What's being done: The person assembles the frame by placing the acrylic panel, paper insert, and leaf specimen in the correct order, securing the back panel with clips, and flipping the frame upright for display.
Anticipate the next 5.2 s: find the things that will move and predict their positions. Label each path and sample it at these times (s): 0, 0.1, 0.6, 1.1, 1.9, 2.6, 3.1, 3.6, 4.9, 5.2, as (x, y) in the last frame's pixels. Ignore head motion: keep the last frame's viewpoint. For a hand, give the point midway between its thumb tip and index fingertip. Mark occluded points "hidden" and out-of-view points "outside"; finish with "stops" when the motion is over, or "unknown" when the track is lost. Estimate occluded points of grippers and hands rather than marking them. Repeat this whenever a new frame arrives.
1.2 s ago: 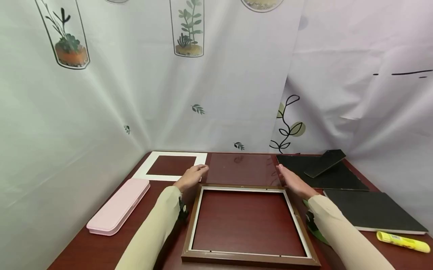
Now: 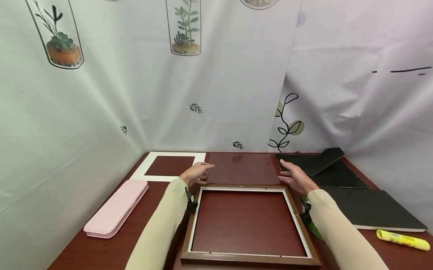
clear acrylic panel: (242, 168) (242, 168) (246, 168) (248, 168) (245, 167) (244, 171) (243, 186) (244, 200) (246, 213) (246, 214)
left hand: (209, 167) (209, 167) (211, 169) (208, 170) (202, 159) (199, 174) (197, 191) (197, 206) (194, 223) (193, 223)
right hand: (281, 161) (282, 161) (278, 167) (281, 164) (284, 163) (284, 170) (287, 185) (289, 199) (291, 211) (291, 211)

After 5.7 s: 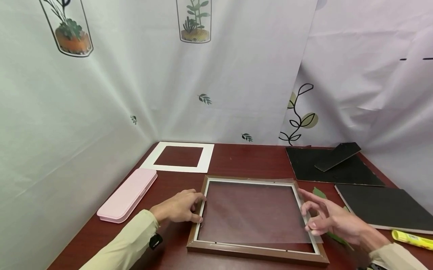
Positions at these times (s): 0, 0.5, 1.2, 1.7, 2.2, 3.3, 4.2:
clear acrylic panel: (254, 209) (253, 212) (254, 212) (254, 213) (255, 209) (256, 200) (251, 199)
brown wooden picture frame: (253, 213) (253, 213) (253, 213) (252, 214) (253, 211) (255, 202) (254, 201)
left hand: (200, 214) (200, 214) (200, 215) (201, 214) (202, 210) (205, 201) (190, 166)
right hand: (303, 208) (301, 211) (298, 214) (297, 216) (296, 213) (296, 204) (297, 205)

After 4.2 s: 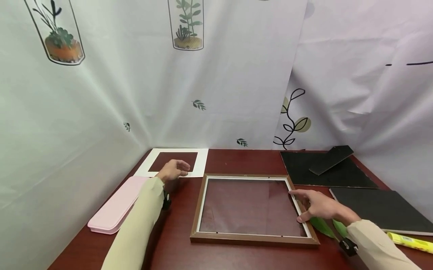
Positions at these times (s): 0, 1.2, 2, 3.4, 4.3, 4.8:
brown wooden picture frame: (250, 206) (249, 207) (249, 206) (233, 195) stops
white paper mat insert: (173, 161) (172, 163) (174, 155) (228, 162) (244, 171) (240, 179)
left hand: (184, 172) (185, 178) (189, 167) (255, 185) (191, 176) (192, 187)
right hand: (292, 209) (291, 209) (290, 208) (265, 166) (283, 175) (280, 182)

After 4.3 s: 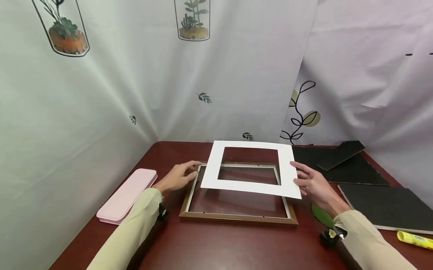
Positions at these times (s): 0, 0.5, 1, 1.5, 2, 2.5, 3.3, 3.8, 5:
white paper mat insert: (250, 167) (246, 175) (239, 183) (238, 186) stops
left hand: (196, 171) (197, 181) (191, 191) (192, 192) stops
right hand: (290, 171) (287, 178) (279, 184) (278, 188) (277, 188) (275, 192) (273, 195) (276, 196) (285, 196)

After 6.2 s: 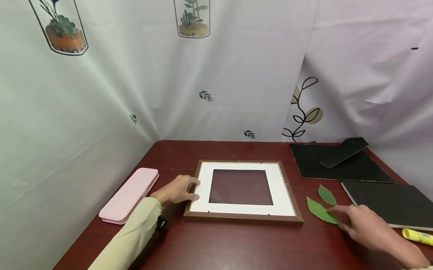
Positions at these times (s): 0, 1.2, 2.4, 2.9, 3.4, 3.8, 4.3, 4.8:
pointed green leaf: (321, 211) (266, 188) (235, 176) (231, 177) stops
right hand: (334, 222) (278, 190) (246, 175) (242, 175) (238, 175) (237, 172) (267, 167) (316, 183)

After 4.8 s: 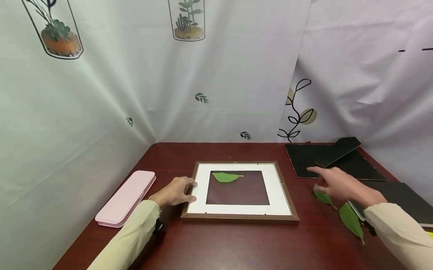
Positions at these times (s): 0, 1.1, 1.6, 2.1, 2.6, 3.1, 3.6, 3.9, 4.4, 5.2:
small oval green leaf: (322, 197) (312, 193) (293, 185) (262, 187) (240, 194) (230, 193) (227, 191) stops
long green leaf: (350, 221) (350, 221) (350, 221) (350, 221) (350, 221) (350, 221) (350, 221) (350, 221) (350, 221) (340, 216)
right hand: (311, 182) (318, 198) (301, 191) (269, 190) (245, 195) (236, 193) (232, 191) (230, 191) (254, 188) unknown

